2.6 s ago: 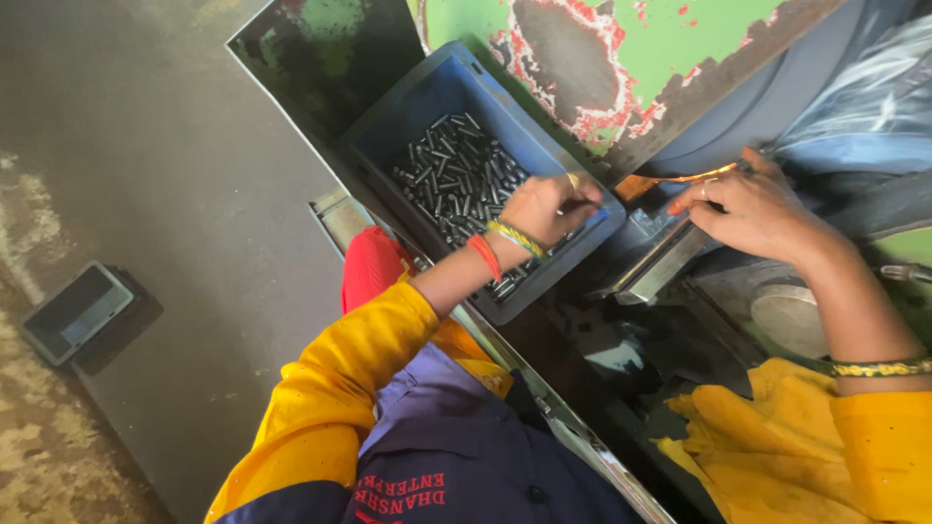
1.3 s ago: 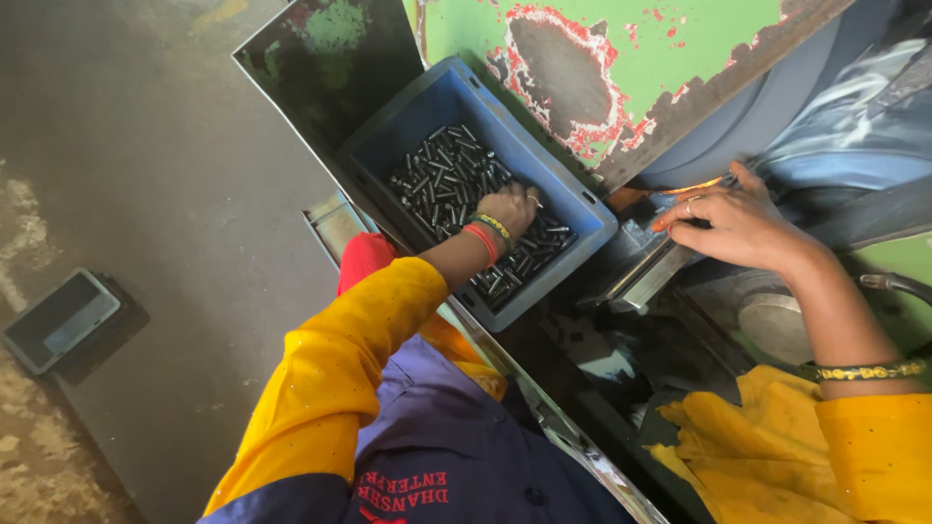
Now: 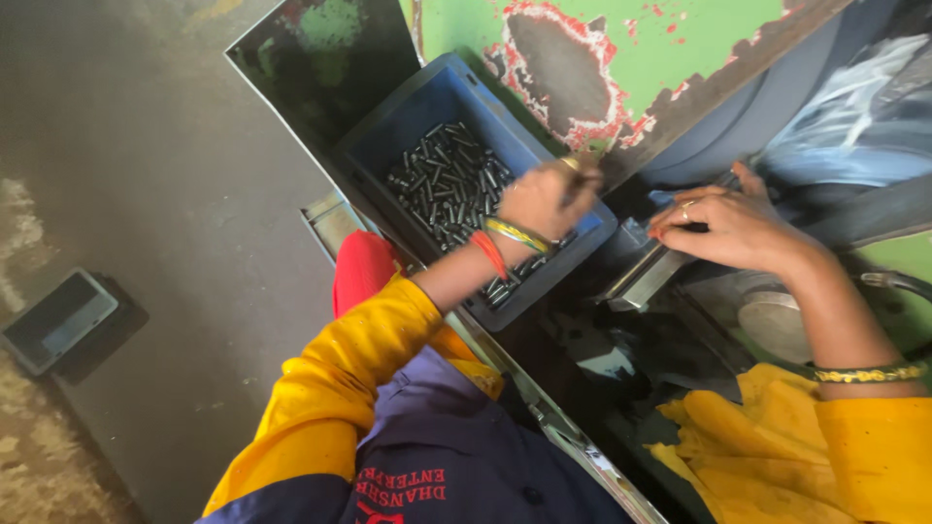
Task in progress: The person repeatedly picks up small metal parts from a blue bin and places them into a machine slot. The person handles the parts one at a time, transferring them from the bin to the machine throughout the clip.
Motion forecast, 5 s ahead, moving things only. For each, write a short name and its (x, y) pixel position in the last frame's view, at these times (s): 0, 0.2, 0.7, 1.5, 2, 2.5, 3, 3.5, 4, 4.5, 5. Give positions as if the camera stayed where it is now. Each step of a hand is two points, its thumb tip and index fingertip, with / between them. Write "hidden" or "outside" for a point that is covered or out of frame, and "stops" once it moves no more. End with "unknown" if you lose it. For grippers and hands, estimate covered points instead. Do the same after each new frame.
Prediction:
small metal pin: hidden hidden hidden hidden hidden (632, 222) (666, 240) hidden hidden hidden hidden
left hand: (591, 191)/(583, 178) (525, 219)/(535, 205) (543, 218)/(543, 196) (629, 233)/(657, 220) (513, 213)/(517, 208) (619, 224)/(605, 217) (658, 245)/(676, 231) (505, 251)/(501, 226) (489, 232)/(489, 233) (614, 244)/(627, 229) (574, 191)/(577, 184)
right hand: (666, 238)/(658, 238) (672, 234)/(661, 234) (676, 228)/(666, 228) (661, 243)/(657, 215) (673, 231)/(657, 230) (686, 223)/(666, 224) (686, 221)/(665, 217) (668, 230)/(647, 221) (672, 216)/(650, 218) (677, 205)/(656, 210) (670, 234)/(649, 224)

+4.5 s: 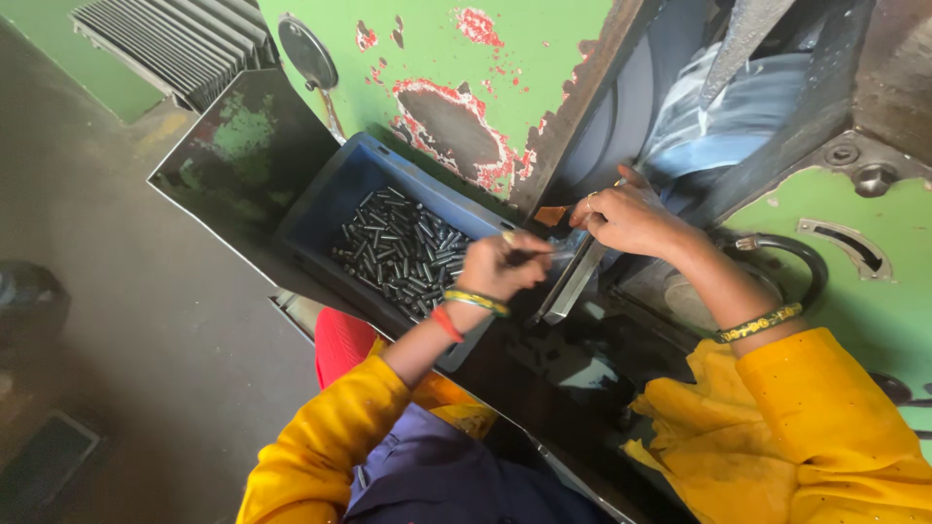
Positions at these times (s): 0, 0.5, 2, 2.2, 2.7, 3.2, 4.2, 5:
left hand: (540, 266)/(548, 250) (497, 226)/(498, 218) (577, 259)/(578, 260) (571, 263)/(575, 251) (463, 273)/(466, 266) (519, 260)/(510, 248) (451, 266)/(454, 265) (559, 266)/(556, 256)
right hand: (592, 216)/(578, 224) (590, 245)/(572, 239) (594, 221)/(580, 224) (585, 242)/(574, 229) (599, 246)/(579, 241) (598, 231)/(584, 230) (594, 242)/(579, 235) (599, 226)/(589, 225)

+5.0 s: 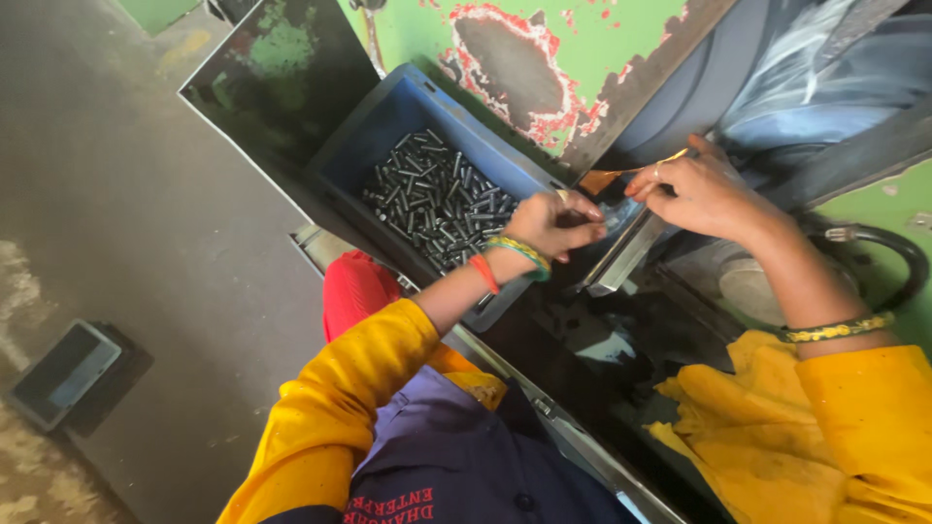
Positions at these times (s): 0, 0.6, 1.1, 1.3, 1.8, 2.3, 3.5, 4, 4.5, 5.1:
left hand: (598, 233)/(596, 223) (536, 219)/(537, 209) (470, 252)/(475, 243) (487, 244)/(483, 231) (618, 237)/(625, 226) (508, 188)/(488, 191) (613, 220)/(632, 200) (466, 249)/(467, 249) (599, 251)/(600, 240) (496, 244)/(495, 228)
right hand: (646, 195)/(634, 193) (645, 220)/(626, 215) (643, 209)/(631, 209) (646, 204)/(632, 206) (641, 210)/(625, 208) (643, 215)/(624, 211) (637, 230)/(634, 218) (639, 215)/(620, 215) (644, 203)/(631, 209) (637, 219)/(620, 214)

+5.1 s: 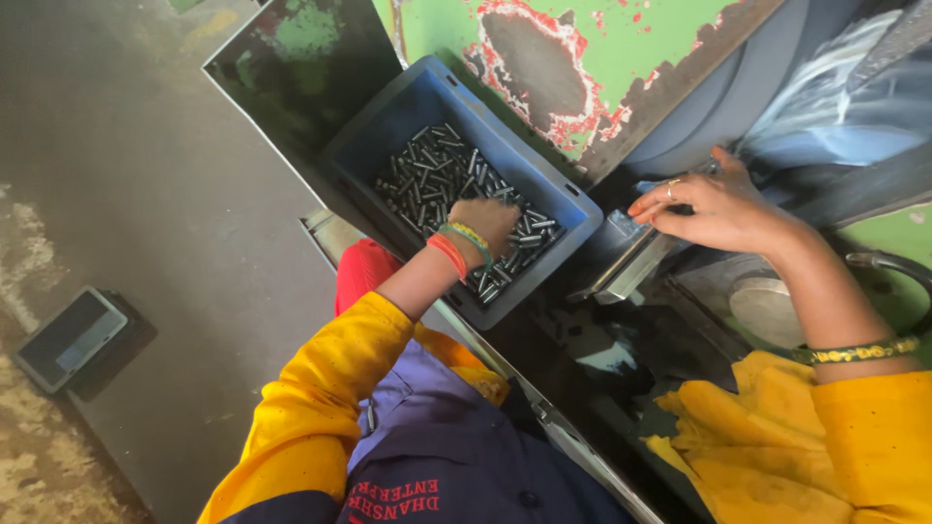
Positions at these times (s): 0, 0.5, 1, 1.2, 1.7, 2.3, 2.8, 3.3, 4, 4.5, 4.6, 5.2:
small metal pin: hidden hidden (623, 241) (643, 234) hidden hidden hidden hidden hidden hidden hidden hidden
left hand: (508, 239)/(508, 222) (505, 257)/(504, 258) (614, 236)/(612, 225) (629, 248)/(629, 231) (572, 195)/(580, 181) (502, 244)/(506, 239) (575, 241)/(573, 229) (616, 216)/(629, 201) (507, 261)/(519, 250) (523, 244)/(525, 239) (544, 234)/(545, 232) (630, 228)/(627, 201)
right hand: (654, 223)/(636, 217) (661, 213)/(644, 212) (663, 204)/(646, 204) (664, 200)/(648, 204) (661, 230)/(640, 211) (662, 213)/(646, 207) (665, 204)/(647, 203) (646, 229)/(638, 215) (663, 216)/(643, 212) (664, 215)/(646, 210) (665, 211)/(646, 208) (657, 210)/(640, 208)

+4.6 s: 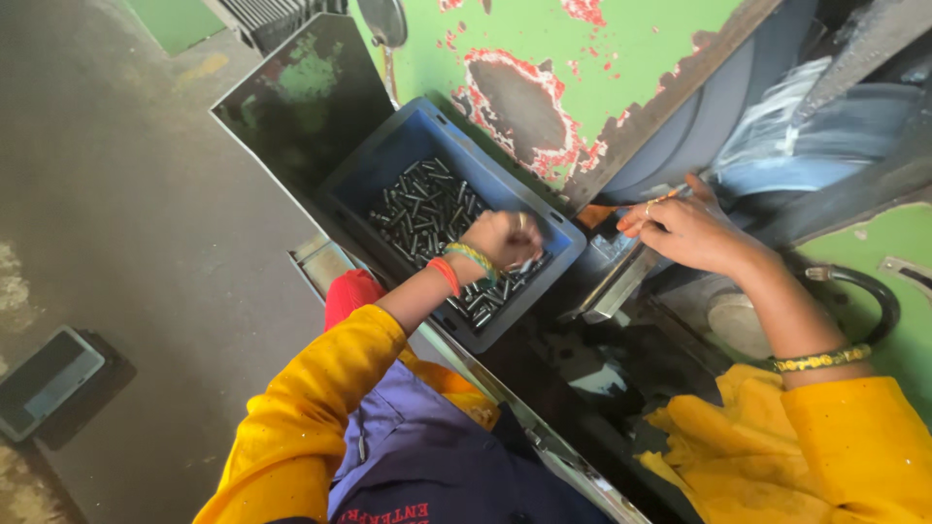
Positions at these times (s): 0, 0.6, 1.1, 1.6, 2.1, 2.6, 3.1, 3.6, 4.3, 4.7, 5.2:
left hand: (532, 253)/(532, 250) (612, 244)/(608, 219) (483, 226)/(487, 214) (487, 236)/(490, 231) (623, 257)/(621, 250) (507, 234)/(501, 217) (508, 231)/(507, 217) (616, 262)/(629, 248) (506, 220)/(503, 216) (482, 240)/(489, 235) (484, 230)/(486, 229)
right hand: (643, 228)/(625, 226) (635, 227)/(620, 227) (635, 235)/(619, 239) (642, 230)/(623, 234) (644, 225)/(626, 226) (632, 242)/(616, 236) (647, 235)/(627, 230) (643, 226)/(625, 224) (633, 246)/(614, 239) (639, 237)/(621, 234) (641, 229)/(624, 231)

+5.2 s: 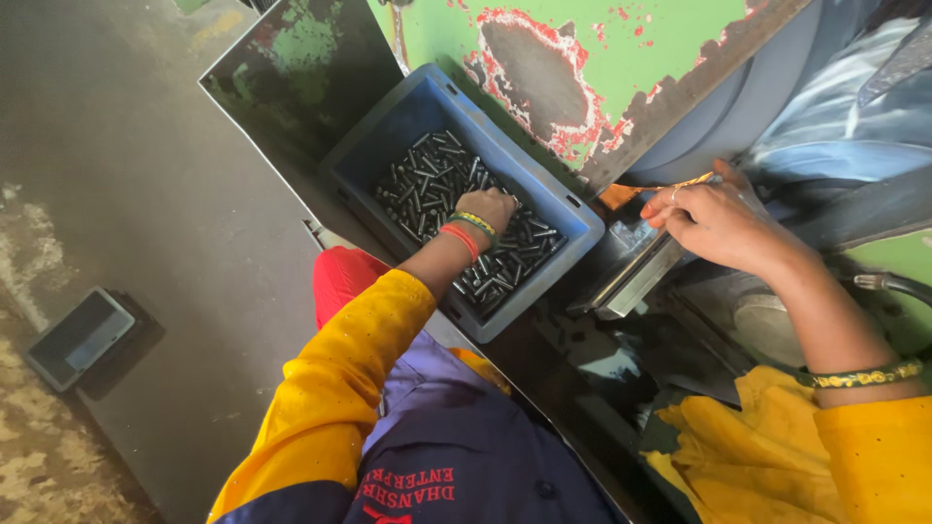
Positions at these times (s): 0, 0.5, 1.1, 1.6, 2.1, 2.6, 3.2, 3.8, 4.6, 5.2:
left hand: (500, 208)/(503, 208) (595, 223)/(598, 213) (576, 199)/(576, 188) (518, 220)/(518, 219) (589, 251)/(587, 235) (629, 229)/(652, 214) (520, 221)/(519, 223) (620, 246)/(625, 233) (522, 218)/(522, 210) (515, 231)/(517, 225)
right hand: (669, 213)/(650, 214) (674, 208)/(651, 209) (653, 240)/(637, 218) (666, 224)/(640, 216) (665, 220)/(647, 216) (650, 239)/(647, 225) (665, 224)/(647, 222) (676, 212)/(654, 208) (658, 230)/(639, 217) (665, 223)/(650, 215)

